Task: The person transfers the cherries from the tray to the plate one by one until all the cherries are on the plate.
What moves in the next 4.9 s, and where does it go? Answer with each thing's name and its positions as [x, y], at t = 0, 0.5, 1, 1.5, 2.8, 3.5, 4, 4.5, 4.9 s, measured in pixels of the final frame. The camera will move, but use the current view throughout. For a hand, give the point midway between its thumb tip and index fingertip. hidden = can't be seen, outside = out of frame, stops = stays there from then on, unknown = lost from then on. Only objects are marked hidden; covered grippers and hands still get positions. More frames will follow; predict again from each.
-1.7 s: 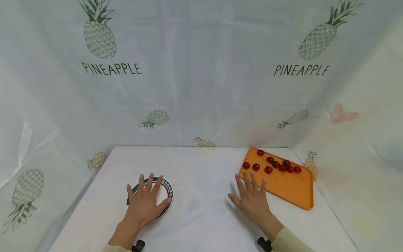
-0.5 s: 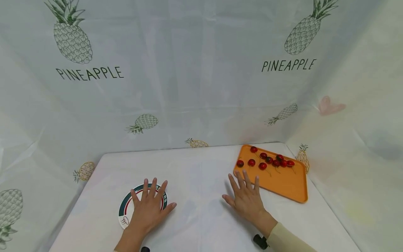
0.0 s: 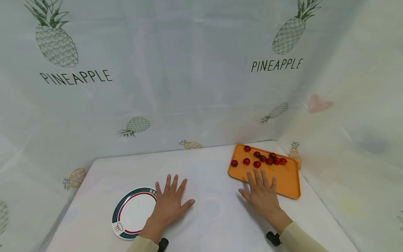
orange tray: [266, 171] [266, 171] [264, 169] [259, 171] [217, 191] [210, 199] stops
red cherry: [257, 165] [257, 165] [257, 165] [252, 166] [210, 187] [203, 196] stops
red cherry: [246, 162] [246, 162] [246, 162] [241, 164] [197, 190] [189, 198] stops
red cherry: [234, 163] [234, 163] [234, 163] [229, 167] [187, 199] [177, 208] stops
red cherry: [276, 161] [276, 161] [276, 161] [271, 161] [227, 173] [220, 180] stops
left hand: [189, 193] [216, 186] [233, 186] [234, 189] [199, 233] [188, 246] [185, 245] [151, 222] [113, 208]
right hand: [246, 183] [281, 184] [293, 187] [287, 189] [249, 201] [243, 210] unknown

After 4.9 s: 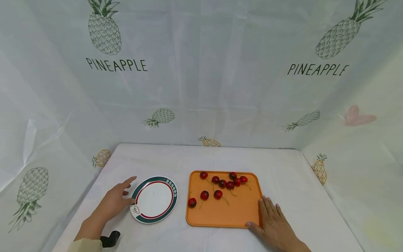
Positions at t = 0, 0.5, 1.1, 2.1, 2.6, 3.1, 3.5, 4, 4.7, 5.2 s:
red cherry: [218, 195] [218, 195] [218, 195] [218, 195] [218, 195] [218, 195] [214, 192] [191, 184] [156, 191] [149, 195]
left hand: [134, 192] [137, 194] [141, 194] stops

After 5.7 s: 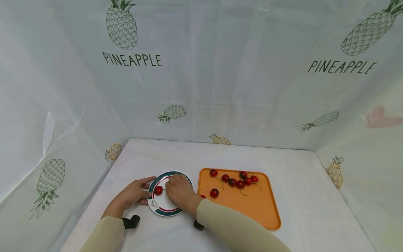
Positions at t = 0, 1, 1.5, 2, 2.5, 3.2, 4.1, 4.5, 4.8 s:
red cherry: [214, 193] [214, 193] [214, 193] [214, 193] [214, 193] [214, 193] [207, 188] [196, 181] [181, 181]
right hand: [169, 192] [198, 184] [217, 192] [213, 205] [225, 203] [227, 199] [222, 189] [210, 181] [194, 183]

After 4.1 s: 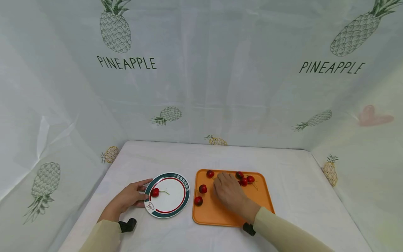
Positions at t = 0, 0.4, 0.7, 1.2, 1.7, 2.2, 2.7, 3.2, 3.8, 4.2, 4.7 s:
red cherry: [203, 189] [192, 182] [177, 182] [164, 180] [159, 185] stops
right hand: [218, 189] [206, 182] [190, 184] [176, 182] [170, 185] [169, 186] [184, 185] [204, 186] [198, 197] [202, 197] [205, 199]

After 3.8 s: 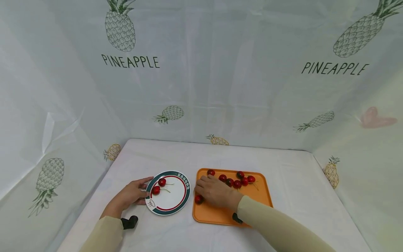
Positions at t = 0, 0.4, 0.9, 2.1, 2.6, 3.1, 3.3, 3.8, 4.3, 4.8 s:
red cherry: [199, 200] [200, 200] [199, 204] [198, 204] [195, 191] [182, 182] [176, 176] [168, 175] [167, 177] [167, 179]
right hand: [199, 196] [203, 196] [205, 198] [206, 200] [205, 192] [194, 183] [187, 180] [176, 177] [175, 180] [177, 181]

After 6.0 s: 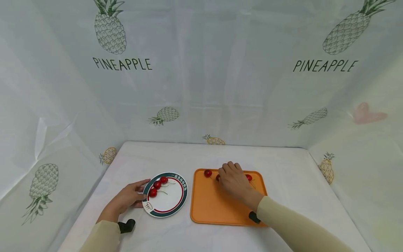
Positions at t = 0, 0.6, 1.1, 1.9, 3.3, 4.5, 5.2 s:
red cherry: [241, 180] [241, 180] [241, 180] [241, 181] [213, 179] [164, 200] [153, 199]
right hand: [224, 178] [252, 182] [256, 183] [257, 185] [226, 181] [177, 199] [165, 200]

